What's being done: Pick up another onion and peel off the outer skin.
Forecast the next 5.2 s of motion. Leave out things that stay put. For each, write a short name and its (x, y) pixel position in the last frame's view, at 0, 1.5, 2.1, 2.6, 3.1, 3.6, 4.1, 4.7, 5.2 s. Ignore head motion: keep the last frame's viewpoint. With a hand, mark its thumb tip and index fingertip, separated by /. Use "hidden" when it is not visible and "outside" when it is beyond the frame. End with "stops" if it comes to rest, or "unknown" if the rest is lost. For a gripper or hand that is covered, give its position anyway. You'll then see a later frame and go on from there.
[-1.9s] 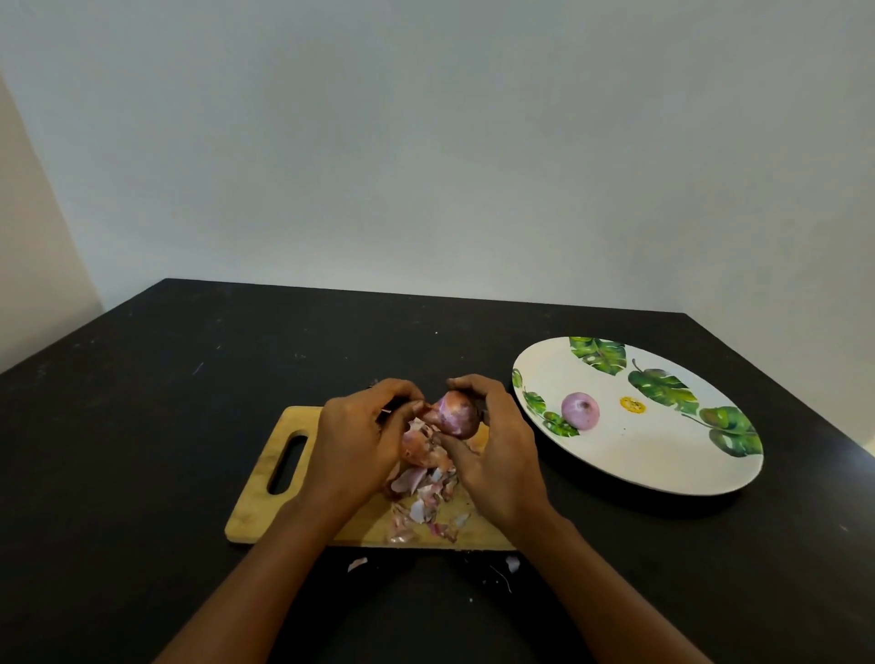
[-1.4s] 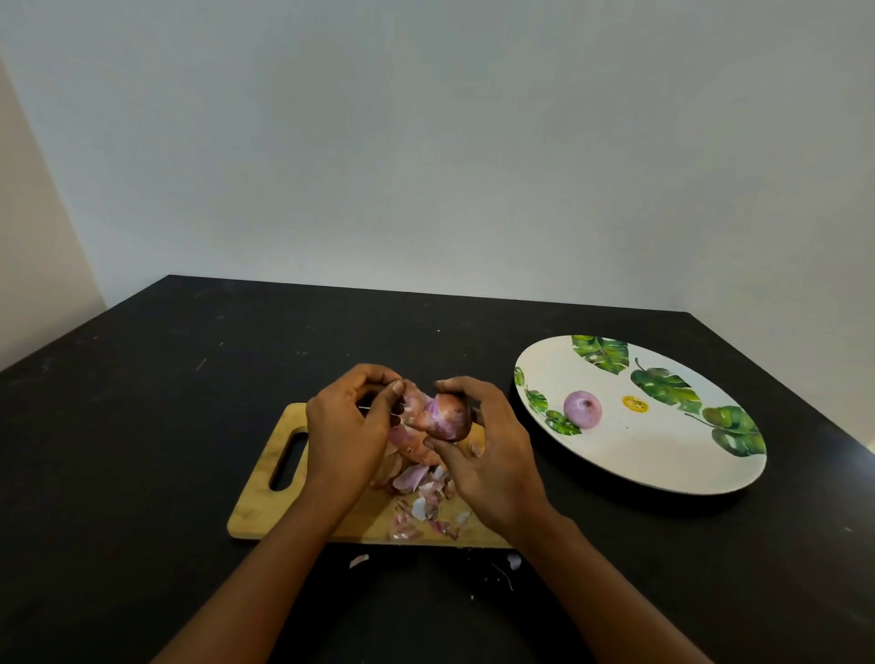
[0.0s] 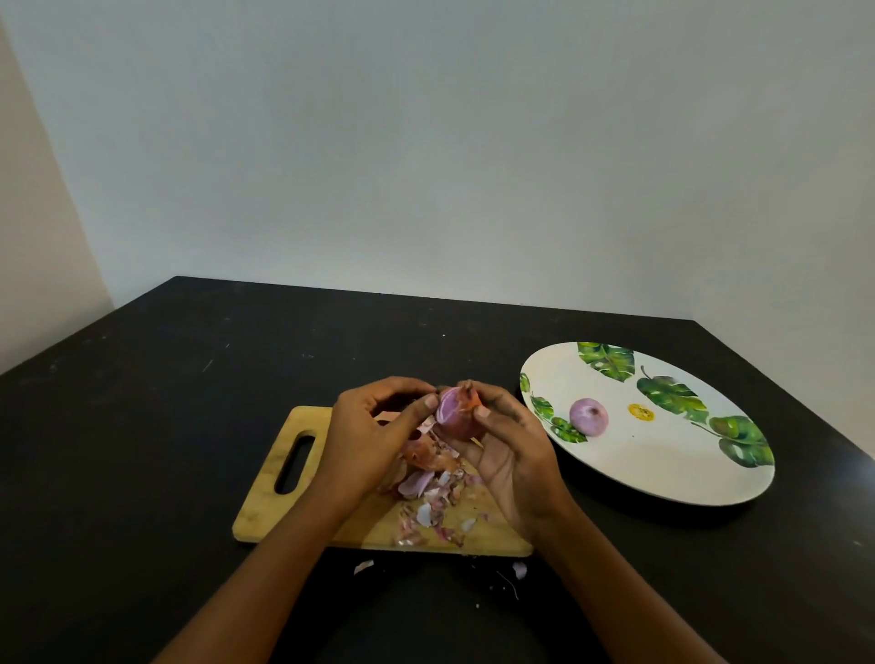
small red onion: (458, 412) (464, 409) (463, 421) (451, 437) (453, 437) (464, 427) (456, 440) (462, 424) (464, 433)
left hand: (432, 400)/(438, 390) (442, 397)/(443, 375) (462, 438)/(462, 396) (458, 452)/(467, 409) (460, 451)/(462, 421) (456, 439)/(454, 392) (461, 438)/(467, 413) (455, 440)/(463, 391) (456, 437)/(463, 419)
right hand: (471, 413)/(455, 390) (461, 413)/(450, 385) (472, 403)/(443, 402) (452, 414)/(433, 417) (451, 409)/(434, 416) (465, 408)/(444, 409) (455, 417)/(440, 422) (463, 406)/(448, 404) (462, 410)/(448, 411)

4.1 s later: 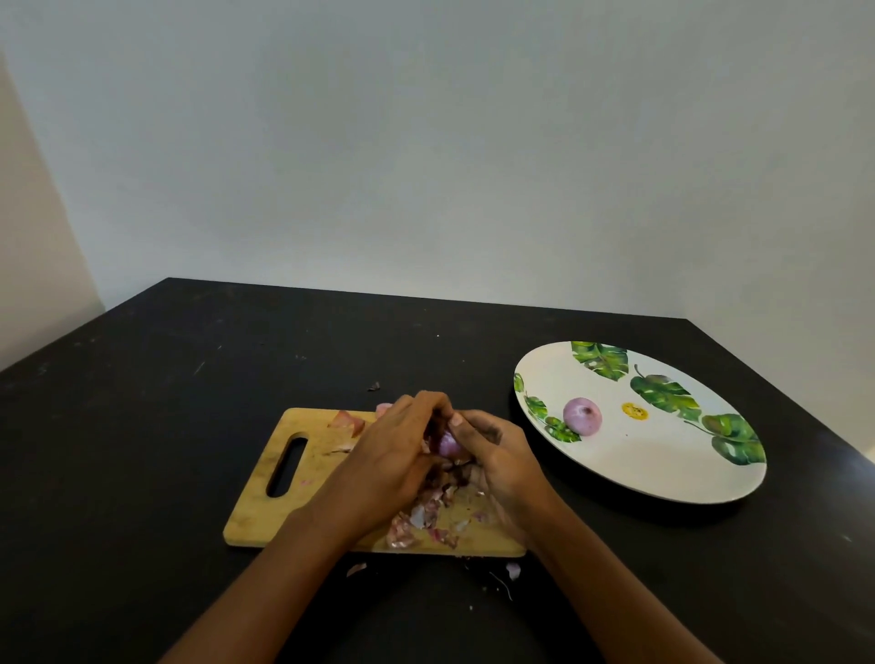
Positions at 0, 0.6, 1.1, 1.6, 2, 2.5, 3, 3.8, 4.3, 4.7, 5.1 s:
small red onion: (448, 441) (455, 426) (457, 434) (476, 410) (509, 399) (457, 425) (450, 425) (455, 424) (454, 430) (473, 418) (464, 420)
left hand: (454, 439)/(459, 414) (448, 441)/(455, 392) (448, 438)/(455, 420) (434, 435)/(448, 437) (438, 445)/(446, 434) (461, 438)/(458, 392) (451, 435)/(452, 385) (450, 450)/(441, 390) (450, 435)/(459, 401) (440, 424)/(443, 409) (445, 428)/(439, 393)
right hand: (448, 418)/(433, 423) (455, 407)/(441, 405) (455, 411)/(441, 412) (485, 389)/(471, 392) (523, 379)/(503, 382) (463, 398)/(457, 399) (451, 407)/(443, 406) (455, 402)/(448, 404) (453, 407)/(447, 408) (481, 394)/(471, 401) (473, 395)/(463, 399)

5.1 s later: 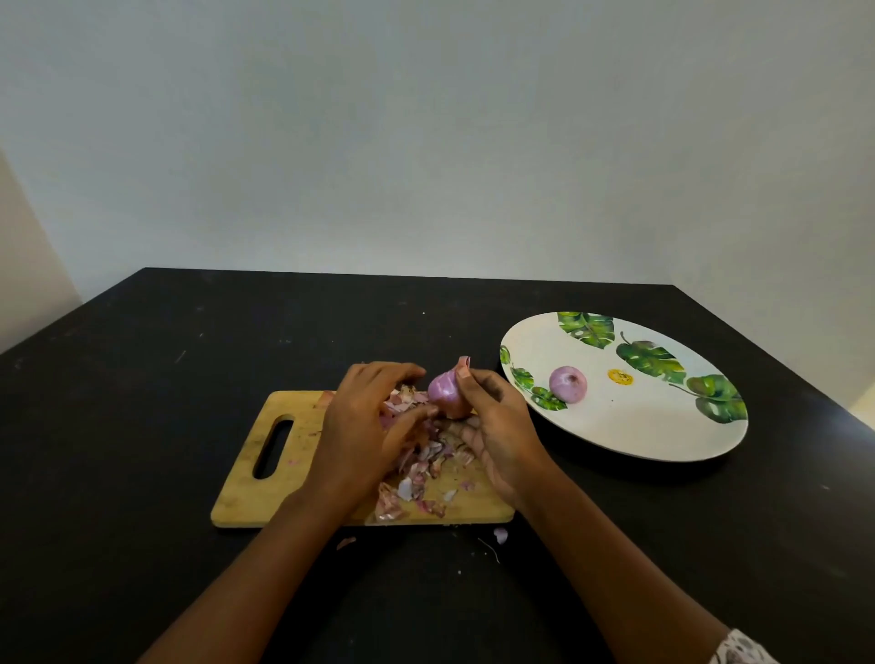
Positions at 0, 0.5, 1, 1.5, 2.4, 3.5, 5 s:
small red onion: (448, 393) (442, 398) (435, 404) (426, 406) (428, 396) (465, 382) (433, 396)
left hand: (428, 401)/(421, 367) (424, 387)/(430, 379) (419, 395)/(423, 392) (416, 399)/(389, 376) (414, 385)/(388, 360) (344, 355)/(353, 348) (436, 412)/(436, 379)
right hand: (456, 367)/(447, 372) (447, 371)/(437, 376) (433, 382)/(429, 379) (422, 396)/(420, 378) (423, 391)/(420, 373) (478, 358)/(446, 358) (442, 377)/(421, 373)

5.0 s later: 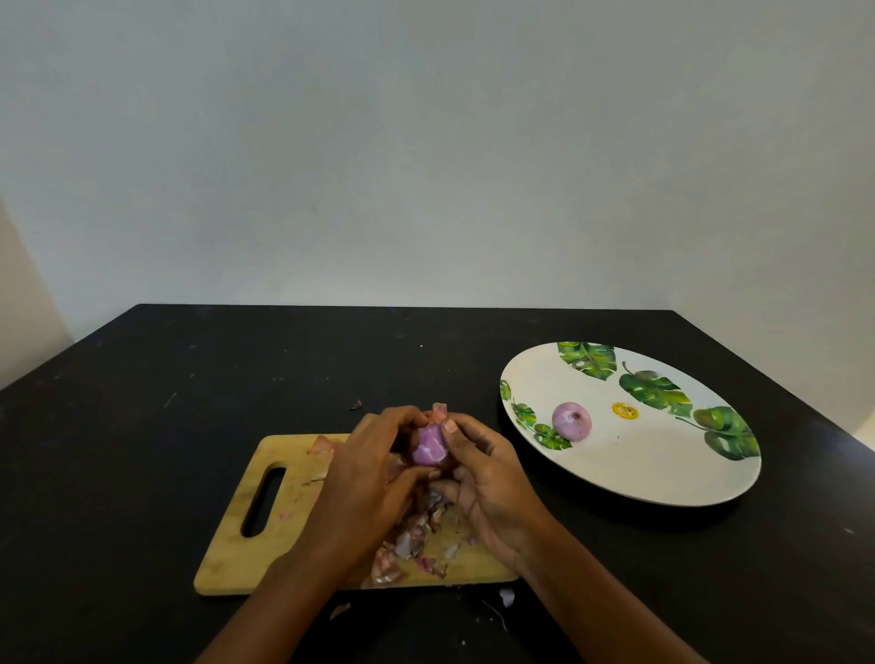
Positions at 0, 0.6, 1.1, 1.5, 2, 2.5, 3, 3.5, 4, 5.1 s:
left hand: (434, 460)/(434, 428) (438, 465)/(429, 405) (438, 463)/(444, 420) (439, 454)/(444, 433) (402, 414)/(404, 419) (404, 428)/(411, 423) (403, 441)/(410, 430) (375, 428)/(386, 429) (372, 427)/(383, 415) (401, 438)/(409, 427)
right hand: (440, 422)/(419, 417) (444, 418)/(423, 413) (441, 423)/(422, 420) (445, 421)/(428, 418) (454, 414)/(430, 417) (407, 458)/(416, 405) (403, 475)/(412, 422) (398, 467)/(427, 417) (403, 464)/(426, 415) (407, 468)/(436, 418)

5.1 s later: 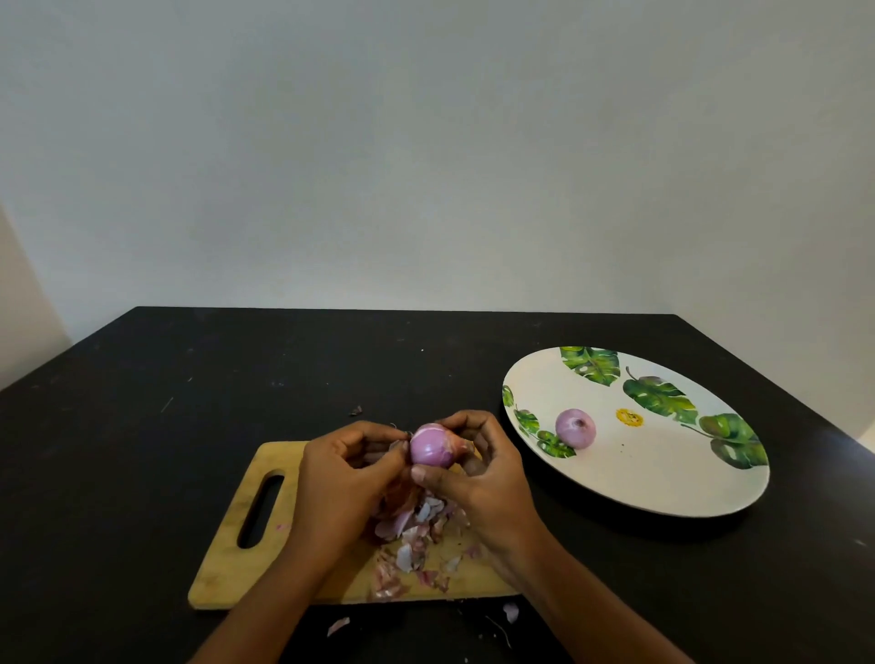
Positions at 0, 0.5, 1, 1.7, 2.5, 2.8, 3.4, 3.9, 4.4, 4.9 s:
small red onion: (433, 446) (434, 434) (436, 429) (439, 428) (434, 433) (449, 426) (431, 437) (431, 446) (428, 450) (430, 442)
left hand: (403, 447)/(410, 436) (399, 443)/(403, 435) (395, 446)/(405, 440) (406, 429)/(413, 427) (402, 441)/(408, 437) (393, 442)/(396, 402) (375, 437)/(388, 409) (416, 446)/(417, 427) (407, 453)/(388, 436) (405, 433)/(388, 415)
right hand: (408, 478)/(438, 426) (416, 456)/(428, 417) (444, 427)/(422, 425) (427, 431)/(421, 415) (422, 438)/(426, 420) (441, 428)/(440, 418) (411, 466)/(431, 418) (413, 479)/(428, 426) (405, 481)/(423, 427) (411, 470)/(432, 422)

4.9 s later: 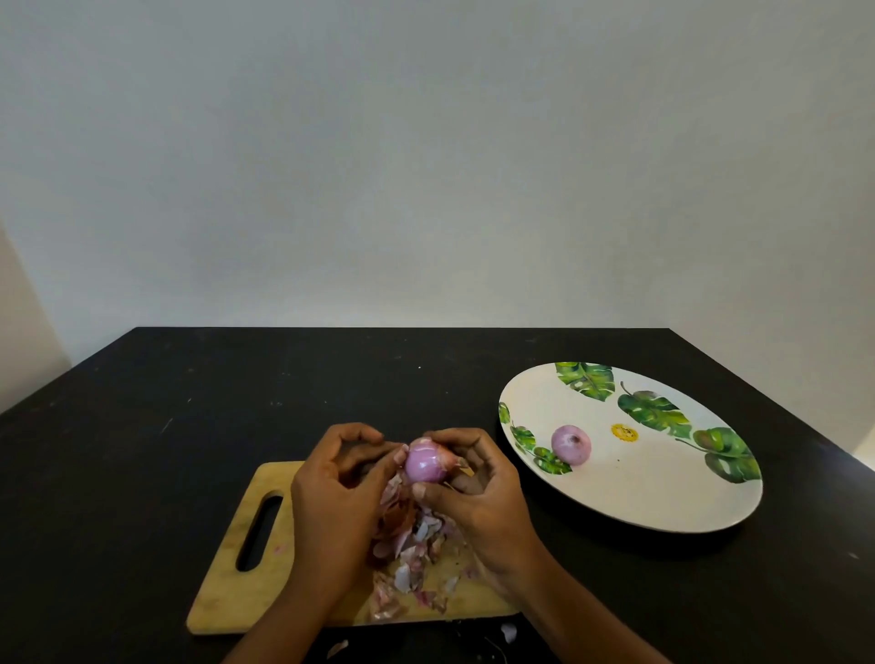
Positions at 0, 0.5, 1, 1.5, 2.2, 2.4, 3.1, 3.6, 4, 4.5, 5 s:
small red onion: (427, 461) (425, 461) (443, 450) (428, 462) (430, 471) (427, 478) stops
left hand: (402, 453)/(385, 436) (398, 459)/(367, 430) (376, 447)/(384, 433) (398, 463)/(402, 463) (414, 465)/(416, 444) (416, 471)/(417, 451) (403, 481)/(404, 462) (403, 478)/(401, 454) (408, 465)/(417, 445) (404, 477)/(416, 467) (408, 477)/(408, 464)
right hand: (409, 490)/(428, 441) (405, 494)/(421, 439) (423, 473)/(437, 433) (408, 493)/(425, 442) (419, 493)/(418, 445) (422, 500)/(414, 444) (411, 510)/(403, 446) (412, 511)/(407, 455) (412, 503)/(413, 448) (407, 504)/(404, 455) (406, 505)/(401, 457)

